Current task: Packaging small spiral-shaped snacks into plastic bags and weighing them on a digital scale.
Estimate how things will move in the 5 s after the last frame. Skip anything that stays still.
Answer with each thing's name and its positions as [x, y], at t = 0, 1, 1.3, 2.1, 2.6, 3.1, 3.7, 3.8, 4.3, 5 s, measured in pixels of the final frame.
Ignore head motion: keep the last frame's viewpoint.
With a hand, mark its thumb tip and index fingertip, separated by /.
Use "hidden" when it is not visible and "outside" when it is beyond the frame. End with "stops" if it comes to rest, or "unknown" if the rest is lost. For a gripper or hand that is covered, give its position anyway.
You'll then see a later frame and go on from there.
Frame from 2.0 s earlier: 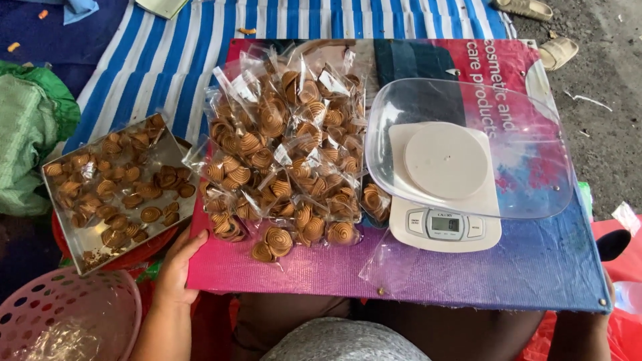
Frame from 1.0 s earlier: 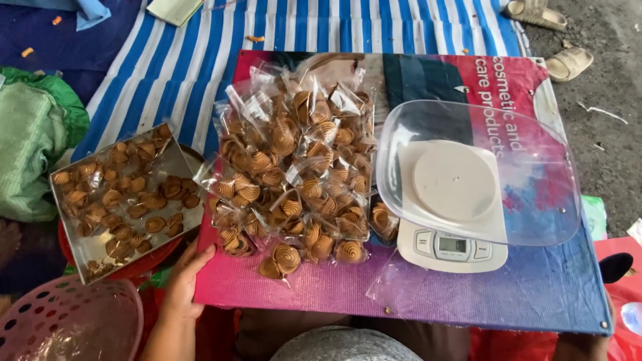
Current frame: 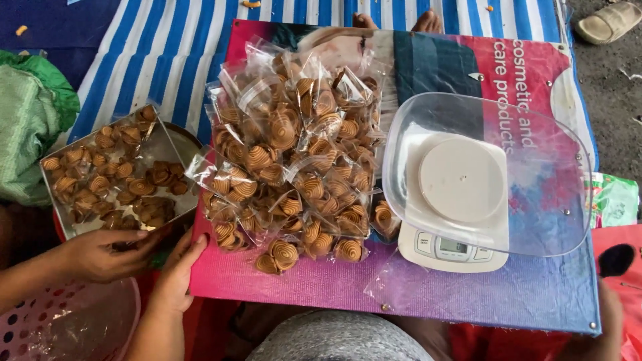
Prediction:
black plastic spoon: [614, 262] [615, 236] [613, 237] [606, 236] [606, 236] [608, 237] [609, 237] [607, 236] [610, 236] [612, 234]
left hand: [200, 237]/[208, 219] [193, 229]/[213, 223] [193, 228]/[216, 221] [197, 227]/[218, 225] [172, 214]/[179, 220] [181, 177]/[170, 162] [168, 178]/[162, 164] [168, 176]/[158, 159] [142, 194]/[143, 174] [118, 189]/[119, 189]
right hand: outside/[616, 251] [587, 244]/[589, 247] [588, 246]/[589, 247] [591, 249]/[595, 275] [589, 246]/[579, 252] [589, 244]/[584, 262] [589, 245]/[583, 259] [589, 245]/[588, 272] [590, 246]/[595, 277] [594, 246]/[589, 256]

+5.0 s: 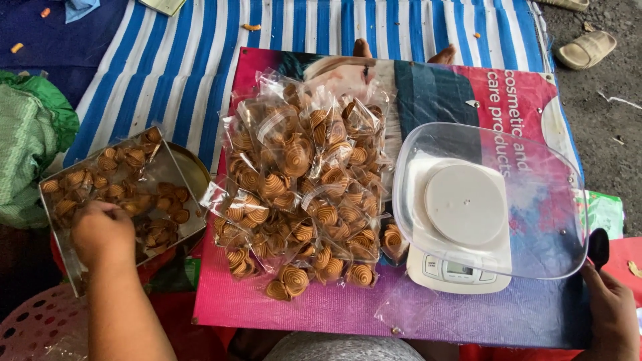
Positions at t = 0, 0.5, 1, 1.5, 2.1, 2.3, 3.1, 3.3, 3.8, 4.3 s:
black plastic spoon: [598, 250] [603, 250] [602, 252] [557, 279] [443, 349] [495, 318] [498, 240] [476, 241] [478, 228] [471, 230]
small clear bag of spiral snacks: [118, 204] [91, 195] [133, 191] [334, 261] [400, 284] [433, 261] [452, 235] [442, 224] stops
single brown spiral snack: hidden [56, 199] [102, 184] hidden hidden hidden hidden hidden hidden hidden
left hand: [115, 211]/[116, 212] [60, 200]/[57, 197] [107, 180]/[107, 184] [320, 257]/[326, 251] [410, 262]/[405, 262] [396, 248]/[407, 238] [364, 264]/[371, 228] [357, 259]/[365, 227] [356, 264]/[364, 229] [361, 272]/[370, 239]

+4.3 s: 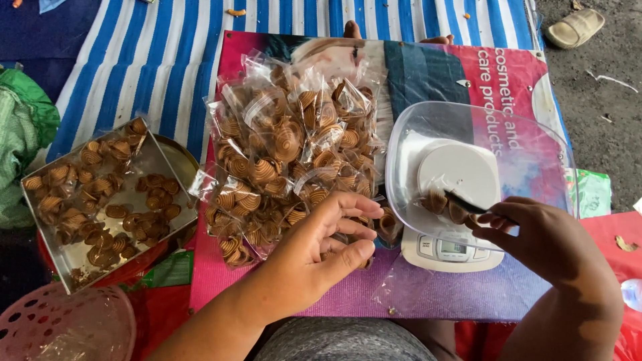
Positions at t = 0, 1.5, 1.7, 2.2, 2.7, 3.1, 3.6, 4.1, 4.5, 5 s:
black plastic spoon: [471, 208] [532, 234] [495, 189] [481, 178] [484, 154] [486, 179] [486, 222] [538, 176] [491, 202] [485, 302]
small clear bag of spiral snacks: [444, 203] [444, 203] [444, 203] [450, 200] [479, 186] [459, 219] [422, 222] [423, 223] [412, 226] [403, 217]
single brown spiral snack: hidden [364, 242] [342, 222] [331, 229] [395, 258] [447, 251] [440, 263] [448, 275] [450, 274] [436, 256]
left hand: [370, 248]/[378, 216] [357, 256]/[356, 244] [333, 239]/[334, 230] [322, 247]/[321, 234] [386, 268]/[384, 259] [432, 266]/[427, 245] [422, 277]/[420, 254] [428, 284]/[427, 270] [433, 281]/[438, 262] [421, 271]/[417, 251]
right hand: [483, 233]/[484, 224] [498, 223]/[488, 208] [501, 209]/[495, 189] [482, 199]/[483, 201] [511, 162]/[503, 162] [491, 181]/[473, 172] [488, 205]/[464, 188] [465, 215]/[476, 204] [441, 221]/[450, 214] [456, 263]/[437, 238]

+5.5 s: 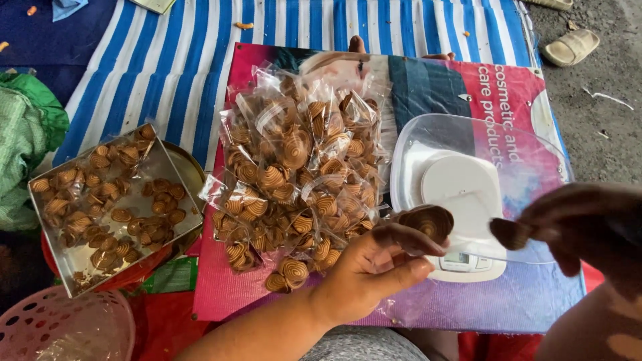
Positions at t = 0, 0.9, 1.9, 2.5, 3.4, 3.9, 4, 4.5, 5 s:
black plastic spoon: [498, 287] [510, 258] [477, 319] [458, 208] [543, 198] [488, 203] [475, 201] [465, 188] [516, 217]
small clear bag of spiral snacks: [421, 224] [434, 243] [419, 244] [448, 189] [447, 197] [447, 197] [447, 197] [446, 190] [474, 189]
single brown spiral snack: [509, 234] [465, 262] hidden hidden hidden hidden hidden hidden hidden
left hand: [426, 269]/[433, 255] [422, 262]/[415, 184] [418, 249]/[426, 208] [394, 236]/[373, 184] [394, 237]/[384, 197] [393, 238]/[385, 199] [391, 238]/[383, 199] [331, 219]/[318, 183] [349, 242]/[352, 237]
right hand: [540, 231]/[527, 224] [518, 246]/[472, 243] [468, 276]/[442, 257] [478, 208]/[471, 198] [548, 203]/[537, 188] [493, 223]/[495, 200] [480, 226]/[486, 202] [484, 206]/[484, 200] [536, 209]/[517, 202]

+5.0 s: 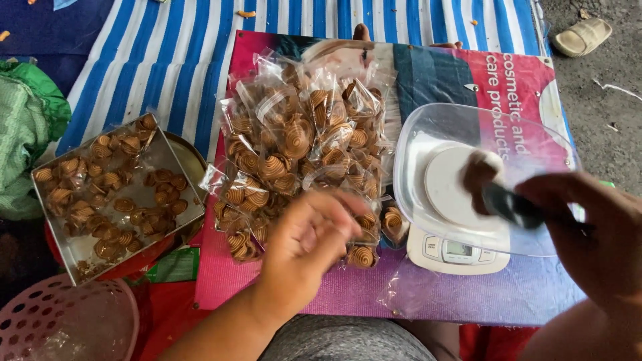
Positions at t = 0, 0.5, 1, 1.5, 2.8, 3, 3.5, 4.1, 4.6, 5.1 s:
black plastic spoon: [522, 210] [413, 327] [375, 335] [437, 262] [373, 161] [358, 170] [351, 177] [568, 274] [611, 280] [613, 284]
small clear bag of spiral snacks: [481, 180] [393, 299] [355, 300] [240, 190] [322, 147] [325, 159] [321, 165] [317, 171] stops
left hand: [350, 234]/[352, 229] [355, 335]/[356, 320] [375, 322]/[385, 272] [267, 213]/[251, 163] [337, 160]/[327, 137] [337, 168]/[335, 146] [320, 167]/[324, 142] [95, 161]/[88, 153] [142, 194]/[130, 192] [114, 207]/[119, 198]
right hand: [543, 201]/[523, 194] [450, 289]/[409, 297] [409, 296]/[362, 292] [429, 254]/[407, 222] [361, 182]/[361, 168] [367, 188]/[367, 176] [364, 191]/[362, 166] [497, 228]/[499, 206] [575, 239]/[570, 233] [582, 240]/[571, 237]

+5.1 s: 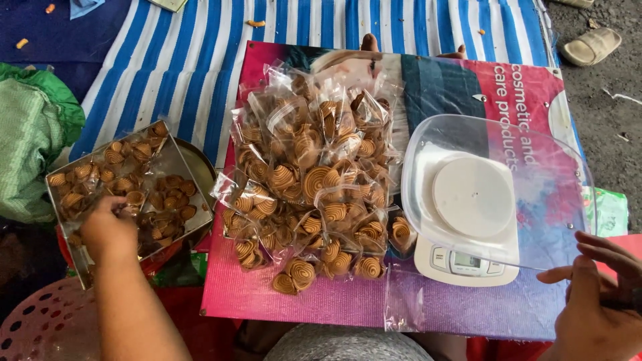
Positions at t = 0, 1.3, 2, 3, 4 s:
black plastic spoon: [620, 303] [511, 322] [514, 271] [474, 280] [560, 238]
small clear bag of spiral snacks: [122, 209] [281, 221] [443, 240] [427, 247] [499, 198]
left hand: [122, 213]/[126, 203] [249, 211]/[237, 204] [409, 250]/[390, 197] [417, 251]/[417, 219] [394, 240]/[389, 192]
right hand: [588, 257]/[576, 254] [431, 281]/[446, 225] [417, 270]/[443, 198] [490, 270]/[468, 250] [538, 224]/[525, 228]

